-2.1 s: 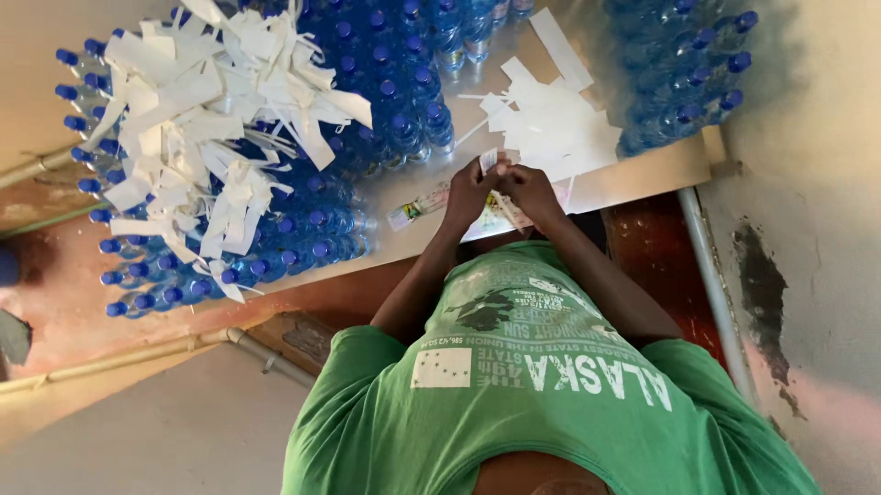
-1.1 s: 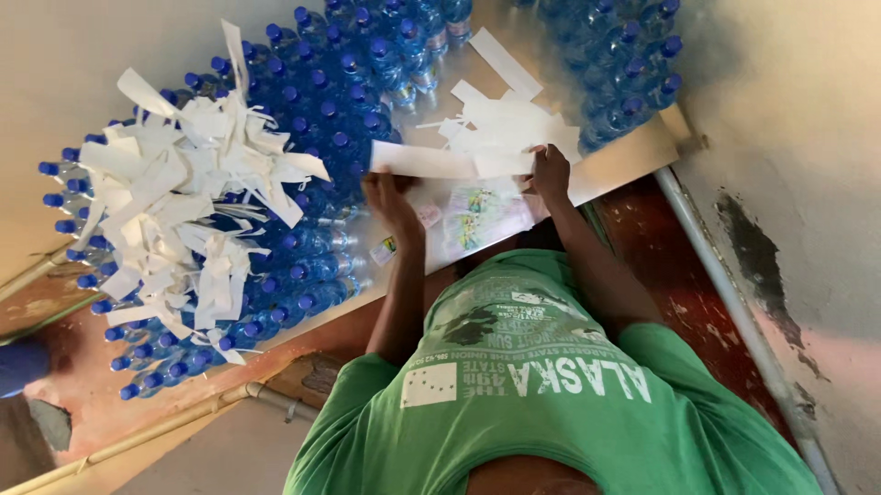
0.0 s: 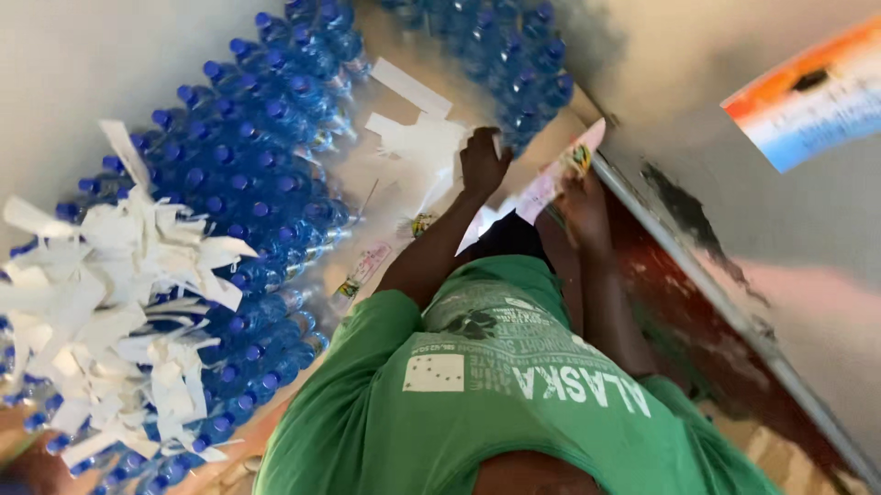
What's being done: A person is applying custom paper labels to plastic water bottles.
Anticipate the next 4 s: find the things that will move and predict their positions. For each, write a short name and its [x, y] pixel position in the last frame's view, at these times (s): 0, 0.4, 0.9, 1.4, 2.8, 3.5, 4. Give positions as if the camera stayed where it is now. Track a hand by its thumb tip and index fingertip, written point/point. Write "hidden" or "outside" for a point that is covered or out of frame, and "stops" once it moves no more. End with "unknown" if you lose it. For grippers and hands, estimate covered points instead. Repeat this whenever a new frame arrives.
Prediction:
clear water bottle with blue cap: [516, 131] [499, 145] [387, 159] [368, 181] [366, 185] [292, 201] [307, 215]
pink printed bottle label: [567, 165] [573, 172] [467, 201] [425, 213] [413, 216] [346, 223] [366, 231]
left hand: [510, 145]/[497, 127] [521, 142]/[497, 132] [401, 197]/[392, 148] [392, 234]/[369, 167] [381, 228]/[374, 180] [275, 211]/[302, 166] [264, 205]/[270, 176]
right hand: [566, 166]/[569, 146] [551, 189]/[556, 166] [477, 191]/[487, 195] [439, 200]/[469, 193] [430, 205]/[442, 176] [349, 246]/[346, 199] [359, 269]/[347, 198]

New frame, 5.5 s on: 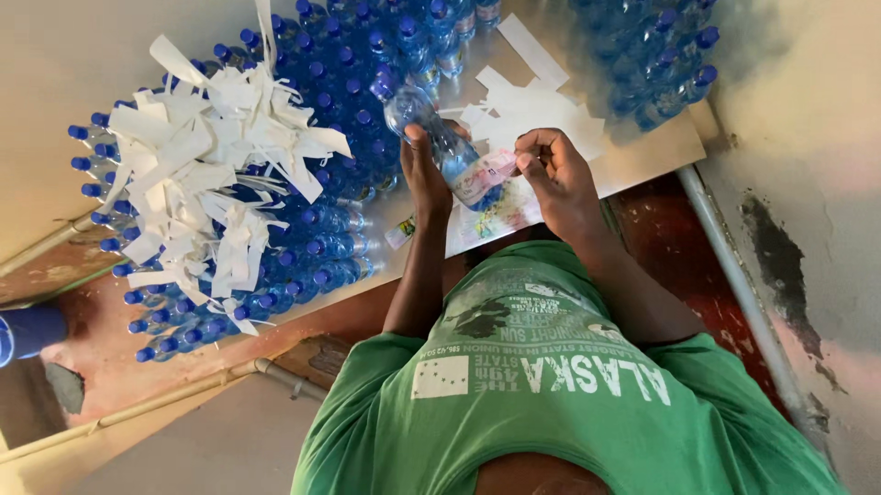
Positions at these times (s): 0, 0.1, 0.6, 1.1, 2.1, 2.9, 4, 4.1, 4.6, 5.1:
clear water bottle with blue cap: [438, 140] [433, 143] [415, 142] [407, 151] [410, 158] [416, 164] [465, 50] [469, 42] stops
pink printed bottle label: [483, 175] [481, 176] [474, 164] [468, 166] [456, 180] [469, 194] hidden hidden hidden [497, 48]
pink printed bottle label: hidden hidden hidden hidden hidden hidden hidden [491, 197] [493, 186] [505, 147]
left hand: [420, 136]/[426, 114] [400, 136]/[434, 117] [400, 134]/[408, 121] [403, 144]/[396, 129] [374, 144]/[395, 123] [381, 172]/[426, 127] unknown
right hand: [526, 156]/[521, 145] [522, 158]/[517, 144] [515, 163]/[518, 130] [473, 177]/[478, 171] [477, 168]/[480, 174] [464, 191]/[469, 153] [488, 229]/[480, 203] [491, 232]/[477, 209] [496, 190]/[501, 191] [523, 151]/[523, 154]

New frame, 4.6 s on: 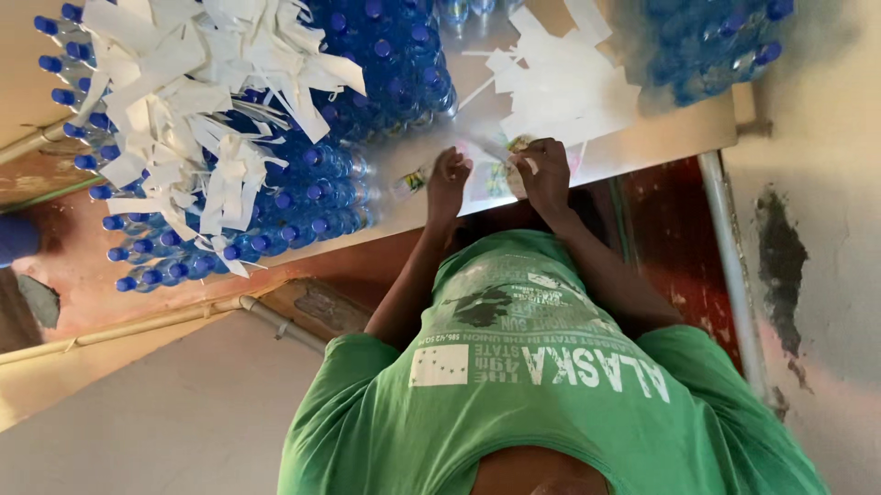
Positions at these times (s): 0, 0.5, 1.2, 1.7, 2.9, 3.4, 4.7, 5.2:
clear water bottle with blue cap: hidden hidden hidden hidden [566, 60] [579, 60] [573, 75] [594, 88]
pink printed bottle label: [507, 151] [529, 113] [547, 121] [592, 70] [673, 76] [617, 120] [606, 139] [597, 145]
white backing paper strip: hidden [535, 114] [522, 123] [556, 38] hidden hidden hidden hidden
left hand: [464, 161]/[453, 146] [552, 125]/[538, 94] [507, 127]/[509, 125] [553, 68]/[555, 69] [566, 77]/[570, 48] [579, 148]/[552, 41] [578, 147]/[543, 55] [591, 159]/[592, 67]
right hand: [511, 158]/[516, 158] [551, 123]/[549, 125] [587, 99]/[568, 101] [571, 114]/[595, 70] [671, 78]/[670, 60] [646, 115]/[656, 127] [637, 139]/[646, 141] [636, 137]/[664, 131]

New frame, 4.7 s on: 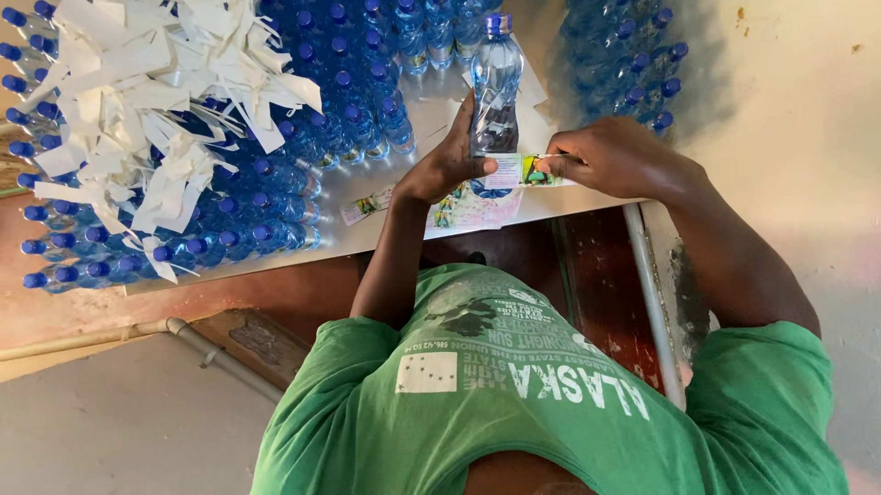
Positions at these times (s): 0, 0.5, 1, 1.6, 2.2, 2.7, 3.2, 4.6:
clear water bottle with blue cap: [494, 106] [522, 115] [483, 95] [467, 114] [531, 13] [525, 1] [504, 7] [504, 7]
pink printed bottle label: [529, 170] [530, 175] [506, 153] [493, 153] [519, 59] hidden hidden [496, 35]
left hand: [494, 162]/[473, 91] [504, 172]/[511, 102] [438, 101]/[480, 80] [415, 96]/[427, 63] [543, 36]/[528, 4] [528, 29]/outside unknown
right hand: [547, 165]/[557, 170] [549, 166]/[573, 166] [504, 178]/[535, 125] [472, 182]/[494, 112] [494, 199]/[488, 205] [510, 104]/[531, 91] [487, 144]/[490, 124] [478, 140]/[476, 139]

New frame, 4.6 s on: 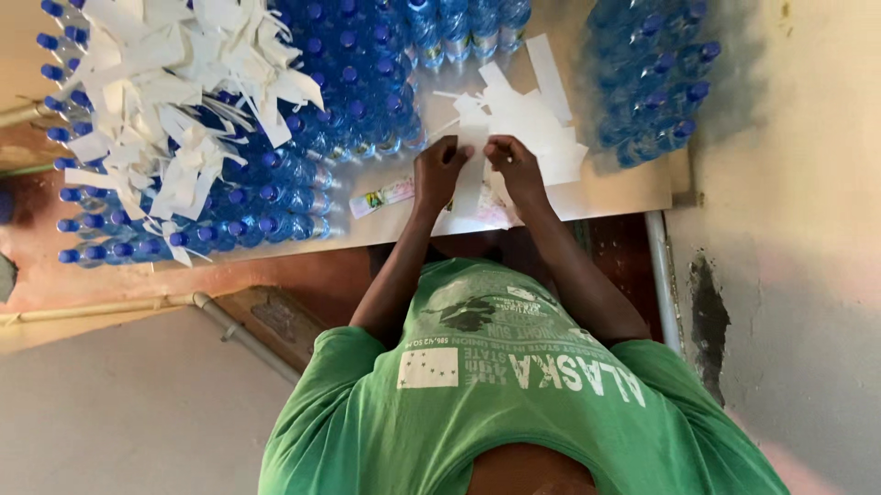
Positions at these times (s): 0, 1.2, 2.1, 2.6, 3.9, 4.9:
clear water bottle with blue cap: outside outside outside outside [503, 109] [514, 120]
pink printed bottle label: [471, 168] [481, 146] [547, 150] [631, 168] [543, 167] [532, 176]
white backing paper strip: [469, 179] hidden [562, 112] hidden hidden hidden
left hand: [469, 146]/[463, 148] [479, 138]/[474, 133] [561, 108]/[561, 91] outside [514, 170]/[503, 81] [511, 187]/[505, 91]
right hand: [485, 148]/[485, 145] [478, 137]/[475, 122] [561, 135]/[571, 124] [629, 154]/[644, 158] [562, 155]/[581, 169] [551, 164]/[559, 163]

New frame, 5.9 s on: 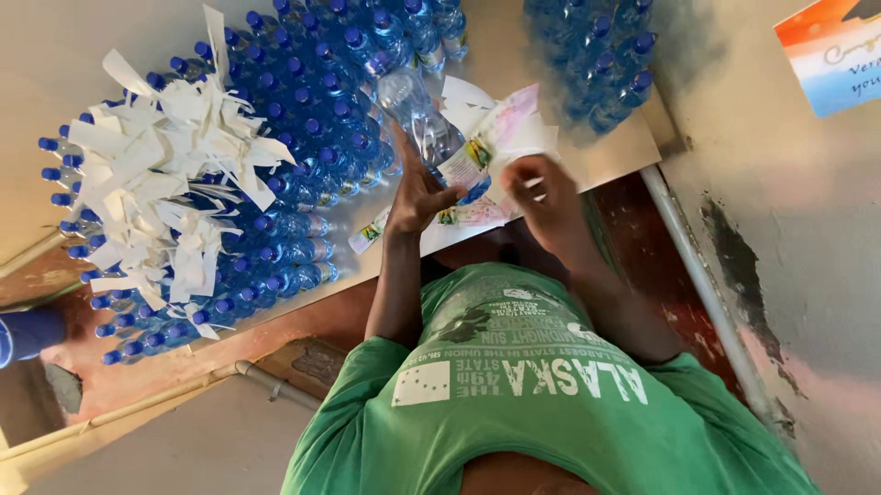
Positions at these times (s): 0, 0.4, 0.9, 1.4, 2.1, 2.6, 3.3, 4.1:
clear water bottle with blue cap: [428, 128] [420, 134] [414, 138] [412, 154] [404, 144] [413, 166] [395, 85] [372, 85]
pink printed bottle label: [486, 140] [483, 138] [477, 133] [467, 181] [465, 150] [453, 207] [411, 145] [380, 100]
left hand: [474, 193]/[393, 113] [416, 149]/[418, 111] [384, 138]/[415, 113] [366, 151]/[410, 121] [359, 154]/[398, 127] [351, 162]/[432, 129] [407, 72]/[371, 61] [406, 181]/[397, 170]
right hand: [509, 173]/[512, 162] [493, 157]/[487, 157] [480, 159]/[481, 156] [485, 171]/[492, 164] [470, 152]/[484, 131] [451, 161]/[437, 168] [472, 199]/[472, 188] [469, 192]/[471, 190]

